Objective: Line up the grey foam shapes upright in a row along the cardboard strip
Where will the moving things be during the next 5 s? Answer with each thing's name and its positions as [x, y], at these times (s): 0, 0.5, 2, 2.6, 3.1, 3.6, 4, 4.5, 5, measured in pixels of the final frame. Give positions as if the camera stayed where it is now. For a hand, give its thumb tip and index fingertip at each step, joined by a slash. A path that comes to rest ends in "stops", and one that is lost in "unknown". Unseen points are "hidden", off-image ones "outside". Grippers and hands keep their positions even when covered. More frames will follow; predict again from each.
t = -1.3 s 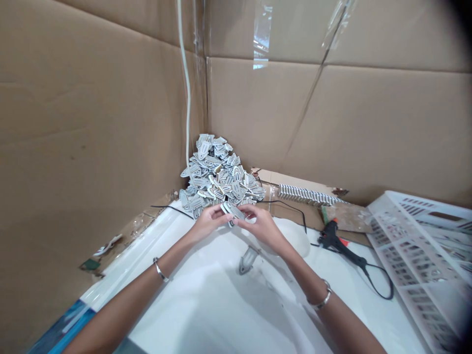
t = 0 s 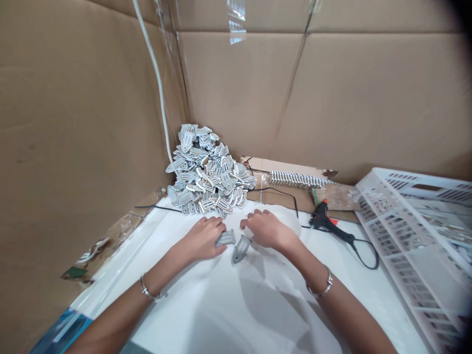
grey pointed foam shape: hidden hidden hidden [252, 169] [266, 186] [230, 218] [221, 231] stops
left hand: [225, 246]/[224, 236] [224, 243]/[222, 233] [227, 198]/[228, 200] [250, 172]/[250, 169] [261, 190]/[259, 186] [232, 227]/[232, 211] [225, 237]/[225, 228] stops

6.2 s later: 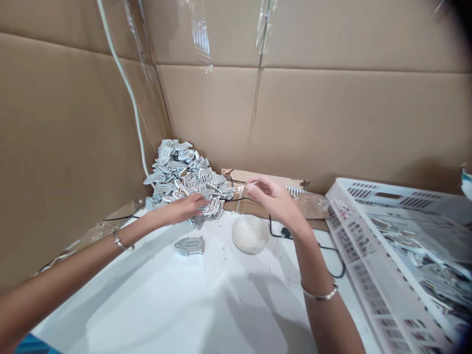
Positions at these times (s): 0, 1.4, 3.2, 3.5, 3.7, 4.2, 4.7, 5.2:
grey pointed foam shape: [208, 206] [188, 242] hidden hidden hidden hidden hidden hidden
small bunch of grey foam shapes: hidden hidden [230, 192] [230, 192] [229, 192] [235, 177] [244, 183] [241, 187]
left hand: [203, 212]/[209, 207] [181, 252]/[185, 227] [227, 194]/[232, 191] [227, 196]/[232, 192] [227, 198]/[231, 194] [239, 184]/[237, 179] [249, 184]/[248, 178] [249, 194]/[242, 187]
right hand: [249, 186]/[244, 187] [196, 248]/[197, 241] [287, 179]/[277, 179] [290, 178]/[280, 179] [291, 178]/[280, 179] [285, 179]/[276, 181] [251, 190]/[245, 183] [245, 196]/[244, 190]

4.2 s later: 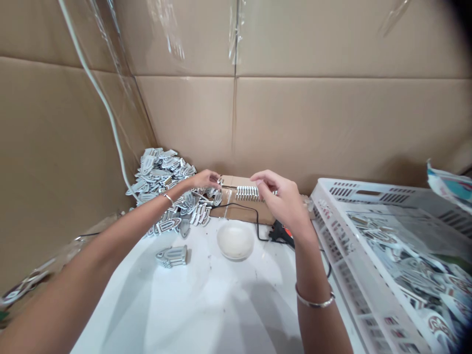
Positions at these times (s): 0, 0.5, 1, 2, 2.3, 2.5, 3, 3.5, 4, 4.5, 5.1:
small bunch of grey foam shapes: [220, 183] [221, 189] [219, 193] [207, 192] [203, 195] [201, 195] [201, 192] [201, 202] [172, 244] [174, 247] hidden
left hand: [223, 190]/[223, 185] [225, 190]/[227, 184] [226, 200]/[221, 193] [208, 195]/[209, 184] [205, 199]/[208, 185] [204, 199]/[198, 175] [197, 200]/[184, 175] [200, 204]/[201, 196] [170, 255]/[171, 246] [173, 257]/[173, 249] [173, 261]/[180, 247]
right hand: [260, 183]/[251, 186] [227, 196]/[221, 189] [222, 203]/[222, 196] [217, 188]/[210, 193] [202, 206]/[205, 195] [207, 203]/[208, 193] [211, 201]/[213, 190] [199, 206]/[205, 199] [211, 196]/[215, 188] [215, 195]/[217, 185] [220, 192]/[222, 183]

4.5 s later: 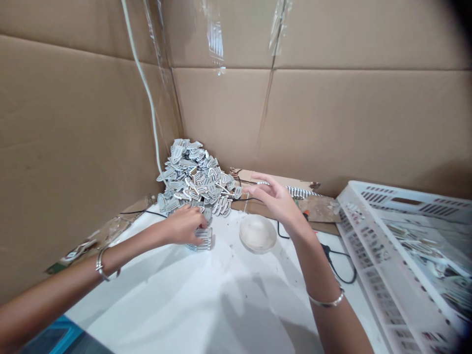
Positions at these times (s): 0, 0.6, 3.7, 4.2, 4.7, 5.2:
left hand: [202, 241]/[201, 235] [200, 245]/[205, 234] [228, 180]/[232, 180] [188, 252]/[191, 225] [193, 249]/[197, 227] [193, 243]/[195, 219]
right hand: [251, 188]/[250, 178] [257, 185]/[256, 176] [234, 191]/[230, 191] [202, 255]/[197, 230] [203, 245]/[197, 229] [203, 248]/[206, 228]

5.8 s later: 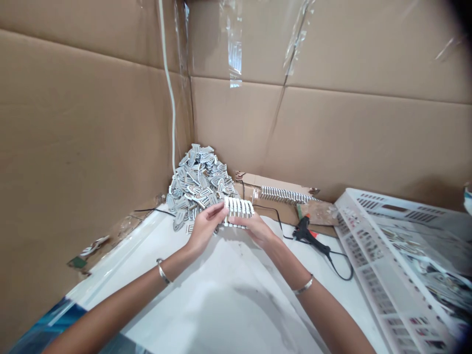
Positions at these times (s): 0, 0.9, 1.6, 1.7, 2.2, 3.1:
stack of grey foam shapes: [238, 209] [254, 210] [248, 210] [248, 210] [245, 213] [244, 207]
left hand: [229, 210]/[227, 203] [238, 207]/[238, 197] [234, 211]/[237, 211] [233, 212]/[238, 210] [233, 214]/[243, 206] [236, 207]/[243, 206]
right hand: [230, 221]/[229, 208] [242, 218]/[241, 203] [237, 220]/[237, 205] [236, 219]/[236, 204] [258, 195]/[237, 194] [252, 191]/[235, 194]

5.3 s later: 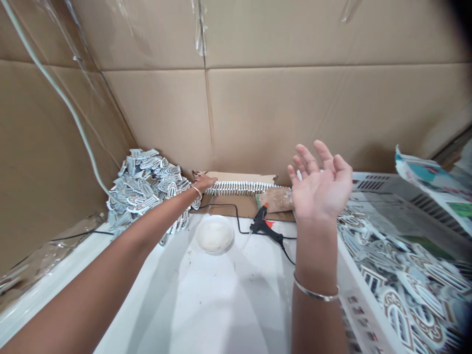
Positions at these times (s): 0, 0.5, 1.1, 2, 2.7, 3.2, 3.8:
grey striped foam shape: hidden hidden hidden hidden [182, 225] [176, 210] [196, 192]
right hand: [339, 156]/[315, 141] [331, 155]/[311, 144] [313, 156]/[313, 151] [200, 195]/[199, 195] [206, 192]/[203, 191] [205, 192]/[203, 192] [196, 194]/[199, 194]

